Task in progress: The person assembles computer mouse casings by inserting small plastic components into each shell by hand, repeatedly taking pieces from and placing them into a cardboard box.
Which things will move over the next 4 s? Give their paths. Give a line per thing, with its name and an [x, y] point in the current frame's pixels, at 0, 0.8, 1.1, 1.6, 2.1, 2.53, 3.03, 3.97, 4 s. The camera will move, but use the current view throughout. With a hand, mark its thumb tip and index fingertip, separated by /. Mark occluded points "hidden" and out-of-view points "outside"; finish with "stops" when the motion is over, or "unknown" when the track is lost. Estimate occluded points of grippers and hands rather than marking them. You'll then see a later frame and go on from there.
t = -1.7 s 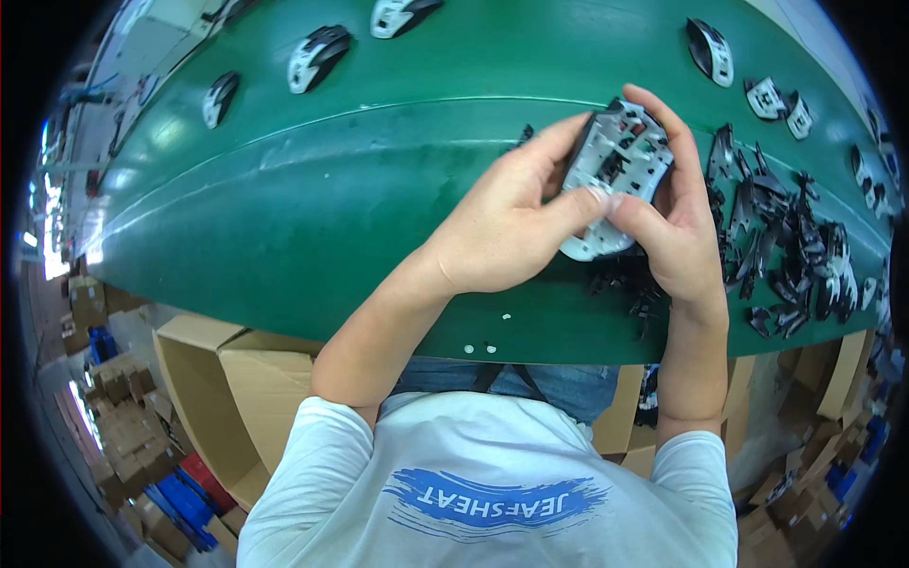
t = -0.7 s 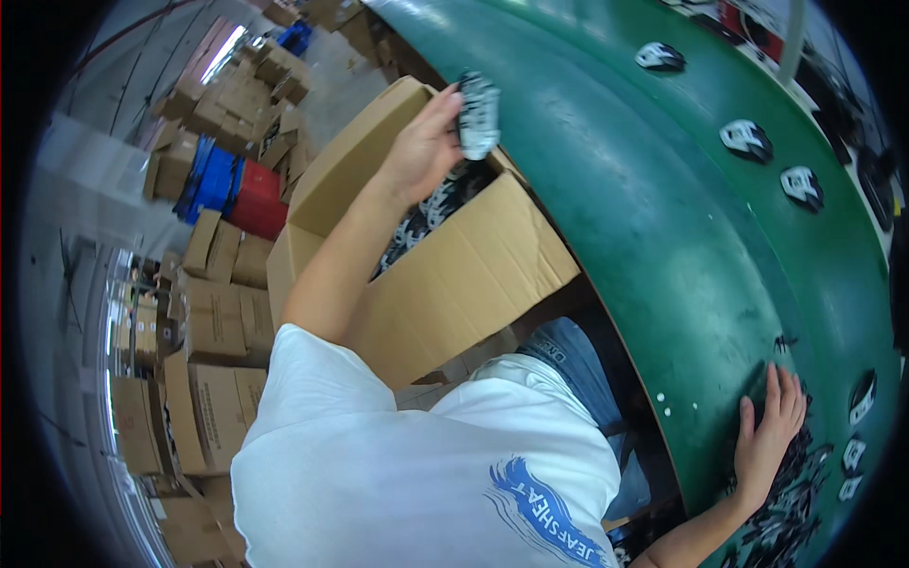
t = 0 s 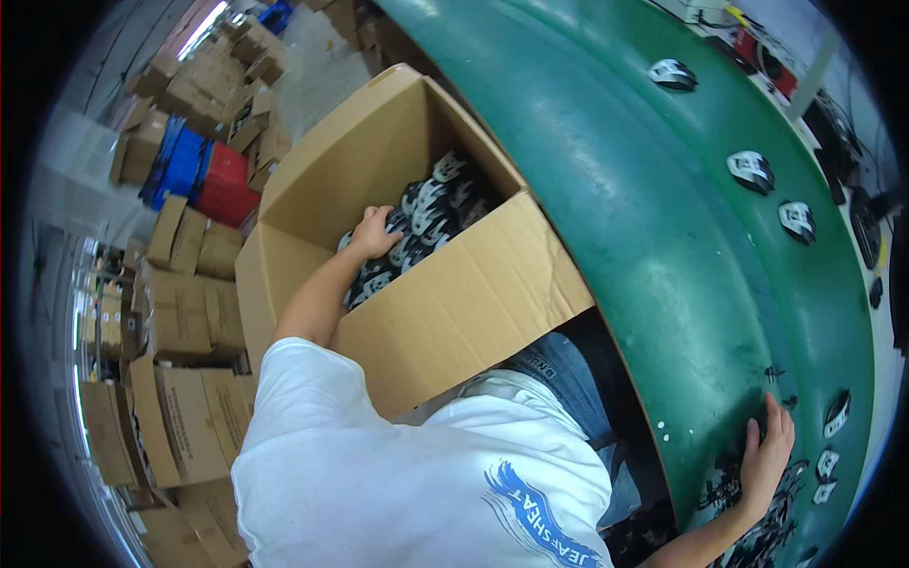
black and white mouse shell: [672, 74] [672, 74] [659, 65] [751, 178] [806, 354] [780, 399] [772, 396] stops
small black plastic insert: [774, 373] [774, 373] [774, 373] [773, 373] [791, 427] [793, 409] [783, 405] hidden hidden
left hand: [401, 235]/[391, 206] [625, 64]/[617, 23] [651, 69]/[632, 40] [723, 155]/[722, 146] [817, 329]/[826, 344] [798, 395]/[803, 380] [768, 423]/[795, 382] [768, 410]/[791, 384] [768, 410]/[790, 385]
right hand: [757, 430]/[771, 402] [764, 426]/[787, 405] [771, 428]/[798, 408] [760, 389]/[768, 380] [788, 433]/[795, 424] [794, 415]/[793, 418] [783, 410]/[779, 422] stops

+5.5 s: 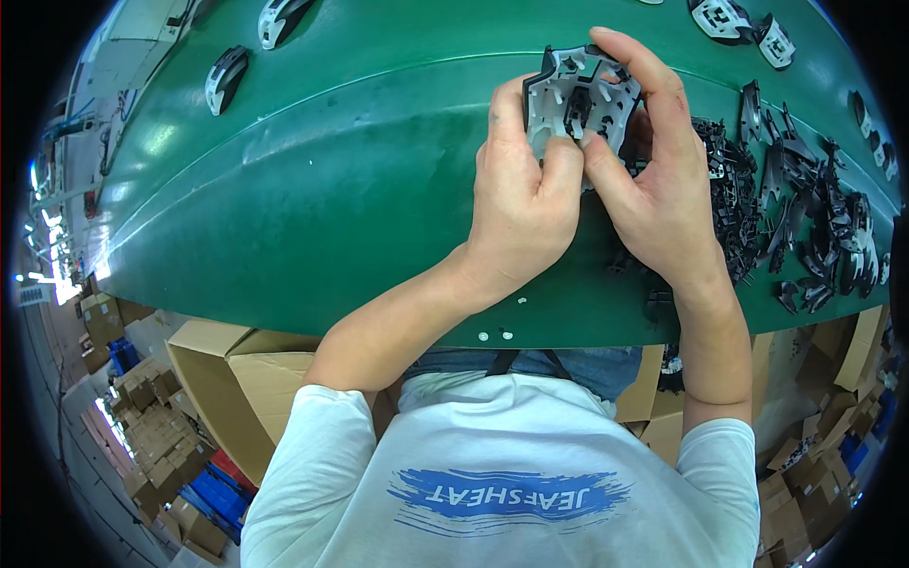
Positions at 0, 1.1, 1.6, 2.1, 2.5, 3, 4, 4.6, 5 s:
black and white mouse shell: [579, 111] [507, 252] [211, 376] [308, 402] hidden hidden hidden hidden hidden
black and white mouse shell: [226, 80] [226, 80] [226, 80] [226, 80] [226, 80] [226, 80] [520, 199] [548, 200] [521, 211]
small black plastic insert: [577, 112] [505, 251] [210, 375] hidden hidden hidden hidden hidden hidden
small black plastic insert: hidden hidden hidden hidden [577, 167] [569, 174] [550, 217] [556, 216] [533, 226]
left hand: [561, 138]/[552, 83] [420, 238]/[507, 177] [201, 387]/[200, 364] [316, 399]/[303, 392] [261, 386]/[254, 381] [206, 106]/[179, 96] [467, 206]/[537, 180] [508, 210]/[565, 175] [521, 261]/[521, 180]
right hand: [601, 138]/[603, 43] [588, 264]/[543, 109] [633, 175]/[623, 122] [605, 166]/[590, 142] [584, 178]/[573, 149] [591, 184]/[586, 162] [572, 209]/[582, 197] [578, 198]/[596, 198] [561, 219]/[570, 206]

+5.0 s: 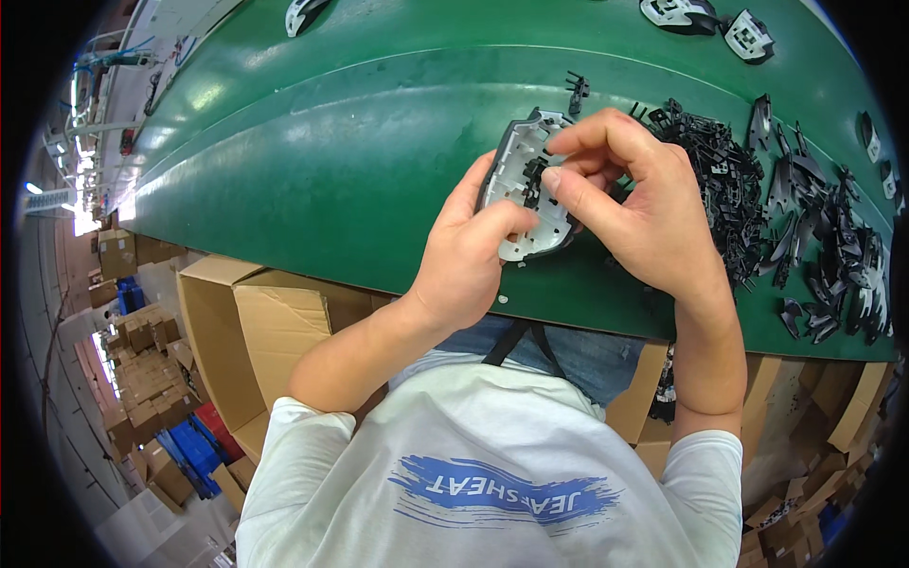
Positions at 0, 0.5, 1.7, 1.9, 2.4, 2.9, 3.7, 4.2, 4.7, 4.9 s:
black and white mouse shell: [531, 185] [539, 174] [517, 164] [526, 169] [534, 168] [548, 160] [549, 183] [538, 193] [450, 199] [237, 233]
small black plastic insert: [534, 180] [542, 175] [512, 163] [522, 164] [532, 170] [544, 162] [543, 171] [524, 191] [441, 197] [232, 229]
left hand: [522, 217]/[532, 151] [549, 208]/[535, 140] [505, 195]/[510, 139] [507, 193]/[509, 137] [512, 194]/[508, 126] [522, 181]/[522, 113] [515, 180]/[530, 111] [467, 166]/[522, 118] [368, 189]/[431, 146] [210, 259]/[227, 194]
right hand: [560, 176]/[570, 168] [567, 172]/[573, 160] [561, 182]/[566, 92] [550, 201]/[547, 88] [548, 197]/[537, 89] [557, 186]/[552, 63] [575, 211]/[557, 63] [564, 221]/[553, 69] [571, 166]/[570, 58] [581, 170]/[560, 102]

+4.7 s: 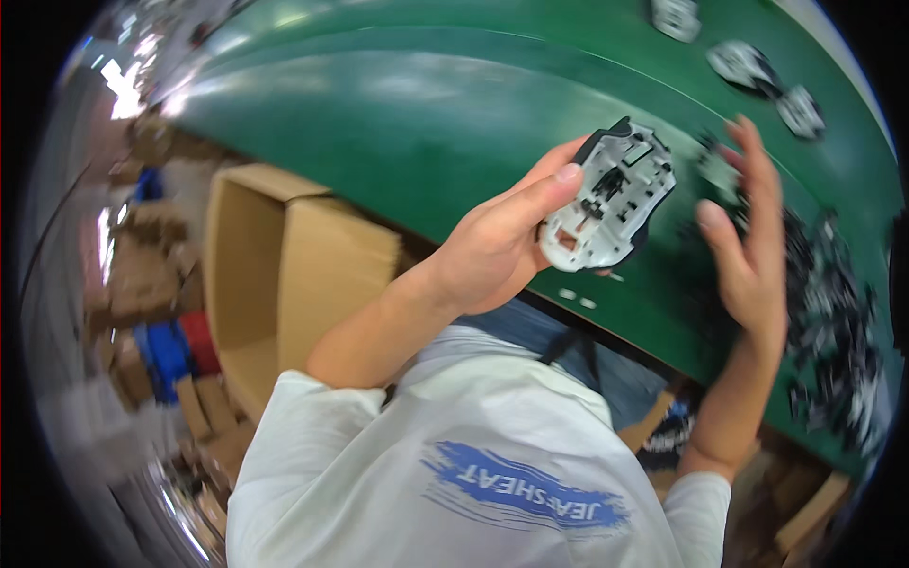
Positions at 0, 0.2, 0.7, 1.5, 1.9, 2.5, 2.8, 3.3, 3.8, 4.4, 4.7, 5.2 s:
black and white mouse shell: [608, 196] [367, 136] [290, 149] [291, 254] hidden hidden hidden hidden hidden hidden hidden hidden
black and white mouse shell: outside outside outside outside outside outside outside outside [613, 4] [741, 179] [730, 187] [723, 186]
small black plastic insert: [604, 192] [359, 130] hidden hidden hidden hidden hidden hidden hidden hidden hidden hidden
small black plastic insert: hidden [711, 145] [711, 145] [711, 145] [711, 145] [711, 145] [711, 145] [678, 163] [701, 159] [749, 182] [738, 187] [733, 182]
left hand: [551, 154]/[600, 142] [324, 151]/[362, 93] [299, 177]/[261, 131] [304, 258]/[274, 244] [288, 247]/[265, 233] outside outside outside outside [725, 112]/[757, 169] [730, 133]/[744, 186] [734, 166]/[738, 159]
right hand: [703, 211]/[732, 127] [698, 216]/[705, 155] [715, 186]/[711, 155] [707, 198]/[705, 166] [704, 207]/[707, 166] [711, 197]/[716, 178] [726, 159]/[744, 140] [692, 173]/[695, 155] [719, 188]/[733, 165] [769, 210]/[782, 192] [761, 208]/[769, 191] [751, 197]/[764, 181]

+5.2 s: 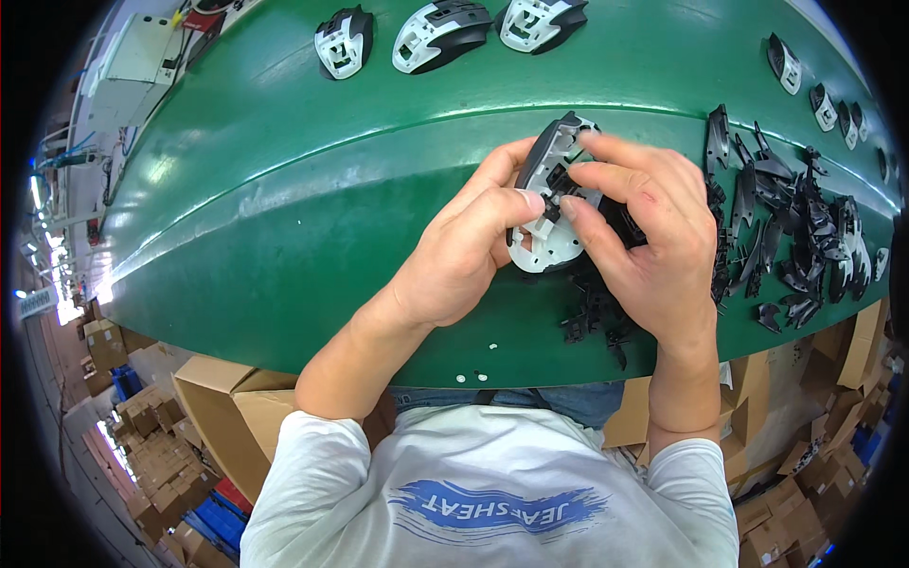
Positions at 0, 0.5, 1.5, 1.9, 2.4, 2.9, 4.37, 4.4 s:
black and white mouse shell: [554, 193] [566, 188] [554, 178] [559, 185] [568, 176] [581, 171] [293, 445] [294, 443]
small black plastic insert: [557, 192] [563, 181] [556, 183] [554, 184] [558, 182] [567, 175] hidden hidden
left hand: [534, 192]/[558, 151] [536, 196]/[560, 139] [540, 209]/[544, 142] [533, 211]/[541, 142] [539, 216]/[533, 130] [548, 207]/[544, 114] [308, 444]/[284, 440] [308, 443]/[284, 438]
right hand: [585, 197]/[589, 174] [584, 196]/[585, 178] [575, 196]/[566, 177] [567, 214]/[591, 110] [572, 208]/[585, 106] [581, 203]/[592, 104] [538, 188]/[524, 159] [536, 185]/[522, 156]

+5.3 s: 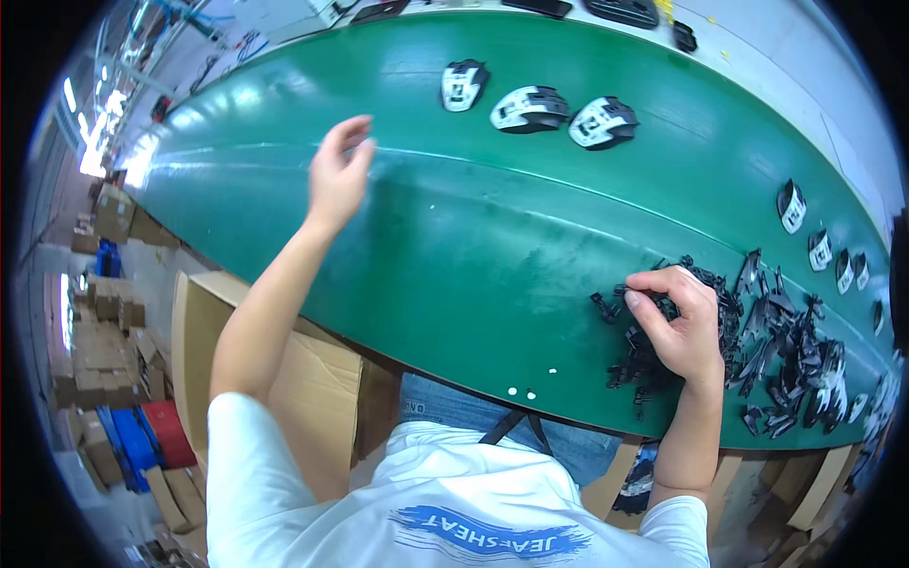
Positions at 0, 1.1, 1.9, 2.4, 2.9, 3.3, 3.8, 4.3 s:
black and white mouse shell: [463, 84] [638, 270] [626, 280] [627, 288] [612, 288] [610, 285] [605, 281] [613, 278]
small black plastic insert: [622, 291] [645, 279] [633, 282] [634, 288] [622, 289] [621, 284] [611, 283] [616, 278]
left hand: [370, 142]/[365, 120] [624, 274]/[635, 222] [609, 276]/[629, 238] [616, 288]/[631, 249] [611, 305]/[617, 258] [608, 302]/[615, 254] [599, 301]/[603, 248] [596, 293]/[602, 242]
right hand: [632, 300]/[634, 286] [656, 283]/[665, 267] [646, 283]/[651, 271] [647, 283]/[655, 278] [635, 297]/[639, 286] [634, 292]/[637, 273] [633, 294]/[637, 278] [633, 287]/[648, 261]

